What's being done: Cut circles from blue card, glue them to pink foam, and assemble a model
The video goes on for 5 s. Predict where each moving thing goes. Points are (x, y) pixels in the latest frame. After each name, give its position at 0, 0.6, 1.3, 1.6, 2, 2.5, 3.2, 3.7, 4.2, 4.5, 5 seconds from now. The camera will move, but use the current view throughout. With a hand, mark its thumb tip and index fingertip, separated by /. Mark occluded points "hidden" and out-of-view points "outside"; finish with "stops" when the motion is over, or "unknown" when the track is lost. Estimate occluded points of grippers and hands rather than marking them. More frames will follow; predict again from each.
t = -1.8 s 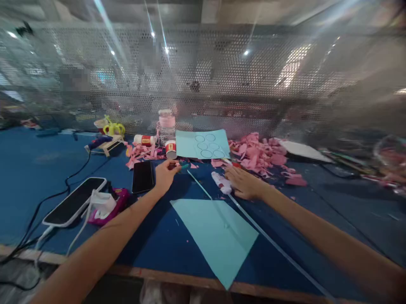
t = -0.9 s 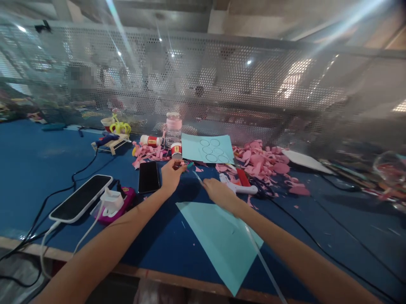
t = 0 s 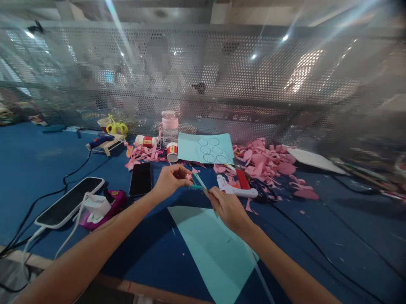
thin light blue paper stick: (205, 187) (201, 190) (201, 190) (205, 188) (224, 183) (229, 178) (233, 179) (226, 176) (214, 179) (210, 182) (210, 183)
small pink foam star: (189, 177) (189, 178) (188, 178) (189, 178) (187, 174) (191, 182) (195, 188) (192, 182) (188, 176) stops
left hand: (194, 183)/(191, 174) (196, 185)/(190, 177) (196, 185)/(187, 178) (196, 185)/(190, 177) (193, 179)/(187, 174) (198, 189)/(191, 182) (202, 196)/(194, 189) (198, 187)/(192, 181) (196, 182)/(188, 176) stops
right hand: (206, 193)/(209, 201) (204, 195)/(206, 202) (204, 195)/(207, 202) (208, 194)/(209, 201) (224, 176)/(223, 182) (233, 171)/(233, 175) (228, 178)/(234, 168) (229, 173)/(231, 176) (226, 174)/(224, 178) (220, 178)/(217, 181) (218, 180)/(215, 182)

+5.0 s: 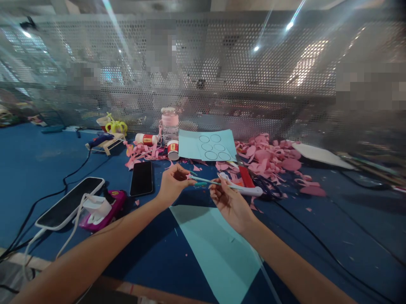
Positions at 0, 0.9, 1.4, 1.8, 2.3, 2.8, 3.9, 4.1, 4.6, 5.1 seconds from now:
thin light blue paper stick: (213, 182) (212, 182) (212, 182) (211, 182) (212, 181) (220, 183) (219, 184) (220, 184) (208, 184) (202, 200)
small pink foam star: (189, 177) (189, 177) (189, 177) (189, 177) (191, 176) (199, 179) (197, 180) (198, 179) (197, 177) (196, 174)
left hand: (198, 182)/(187, 175) (198, 182)/(187, 176) (198, 182)/(186, 176) (199, 182)/(187, 176) (199, 184)/(189, 172) (201, 186)/(194, 167) (200, 184)/(203, 179) (201, 186)/(199, 168) (204, 182)/(202, 182) (199, 176)/(197, 180)
right hand: (220, 178)/(218, 181) (220, 179)/(217, 181) (219, 178)/(217, 181) (219, 178)/(216, 180) (218, 176)/(216, 179) (225, 176)/(223, 183) (224, 178)/(223, 187) (224, 177)/(223, 183) (212, 182)/(211, 185) (206, 191)/(200, 193)

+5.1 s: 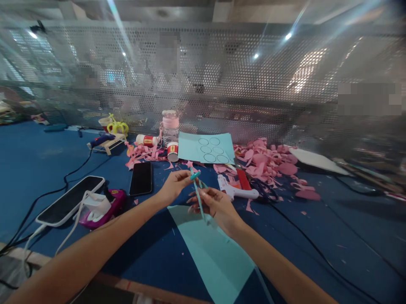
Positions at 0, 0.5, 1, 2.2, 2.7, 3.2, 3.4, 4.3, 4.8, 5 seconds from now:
thin light blue paper stick: (200, 200) (201, 198) (204, 194) (204, 192) (205, 188) (203, 197) stops
left hand: (197, 176)/(195, 181) (198, 182)/(196, 169) (197, 179)/(195, 165) (196, 177)/(194, 169) (198, 183)/(193, 158) (194, 177)/(186, 157) (193, 177)/(188, 157) (190, 174)/(194, 167) (190, 173)/(195, 167) (191, 174)/(194, 163)
right hand: (204, 191)/(198, 193) (196, 198)/(200, 199) (199, 197)/(204, 198) (199, 195)/(206, 199) (202, 193)/(206, 195) (198, 194)/(200, 197) (196, 196)/(195, 198) (195, 198)/(199, 201) stops

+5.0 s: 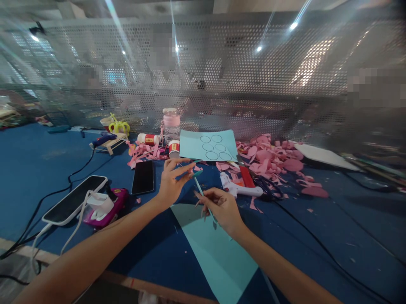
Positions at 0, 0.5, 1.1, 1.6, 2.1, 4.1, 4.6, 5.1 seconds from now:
thin light blue paper stick: (202, 195) (201, 197) (196, 190) (193, 181) (194, 178) (168, 163) stops
small pink foam star: (192, 171) (196, 168) (184, 160) (174, 156) (174, 156) (148, 162) stops
scissors with dark blue handles: (267, 187) (267, 187) (267, 187) (267, 187) (267, 187) (276, 190) (240, 180) (221, 188)
left hand: (193, 173)/(195, 162) (203, 178)/(202, 181) (191, 167)/(190, 171) (191, 167)/(189, 167) (196, 172)/(194, 173) (184, 162)/(180, 165) stops
right hand: (198, 196)/(201, 198) (197, 196)/(199, 196) (194, 195)/(195, 202) (197, 196)/(199, 200) (202, 191)/(202, 194) (269, 181)/(278, 189) (232, 187)/(227, 182) (203, 191)/(206, 188)

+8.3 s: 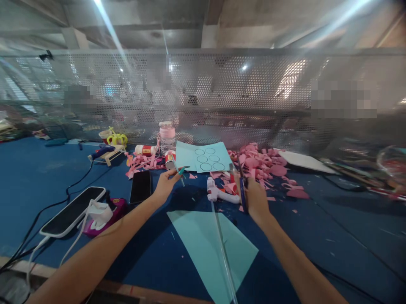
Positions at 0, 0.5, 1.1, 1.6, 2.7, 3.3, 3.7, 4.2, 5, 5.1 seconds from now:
thin light blue paper stick: (180, 173) (179, 180) (173, 178) hidden (175, 186) (175, 186) hidden hidden hidden hidden
scissors with dark blue handles: (243, 187) (253, 193) (263, 203) (263, 203) (256, 192) (260, 169) (245, 181) (244, 185) (236, 188) (236, 189)
blue card with six drawn circles: (209, 158) (209, 158) (209, 158) (209, 158) (210, 151) (188, 141) (196, 154) (199, 167) (196, 172) (196, 173)
left hand: (184, 173)/(184, 168) (183, 174)/(183, 171) (175, 179)/(174, 176) (178, 176)/(176, 175) (199, 159)/(204, 149) (184, 161)/(172, 138) (184, 180)/(171, 148) (184, 184)/(184, 165) (181, 180)/(178, 157) (181, 180)/(177, 156)
right hand: (237, 177)/(238, 184) (252, 190)/(259, 193) unknown

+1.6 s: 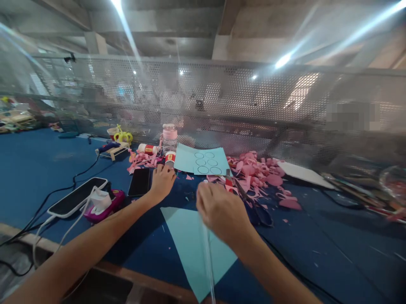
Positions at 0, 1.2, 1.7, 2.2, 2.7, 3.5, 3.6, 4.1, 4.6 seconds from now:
scissors with dark blue handles: (253, 207) (246, 197) (249, 173) (230, 180) (229, 185) (222, 187) stops
blue card with six drawn circles: (208, 162) (206, 154) (184, 142) (190, 154) (193, 167) (189, 171) stops
left hand: (175, 174)/(173, 173) (196, 161)/(202, 152) (180, 160)/(172, 138) (177, 177)/(169, 147) (178, 180)/(180, 164) (175, 177)/(175, 156) (175, 176)/(174, 155) (174, 175)/(170, 151) (174, 174)/(174, 156)
right hand: (203, 195)/(199, 197) (239, 203)/(260, 198) (242, 179)/(246, 179) (219, 180)/(217, 176) (212, 188)/(217, 184) (209, 190)/(213, 188) (209, 190)/(213, 189) (210, 189)/(211, 188) (212, 187)/(213, 186)

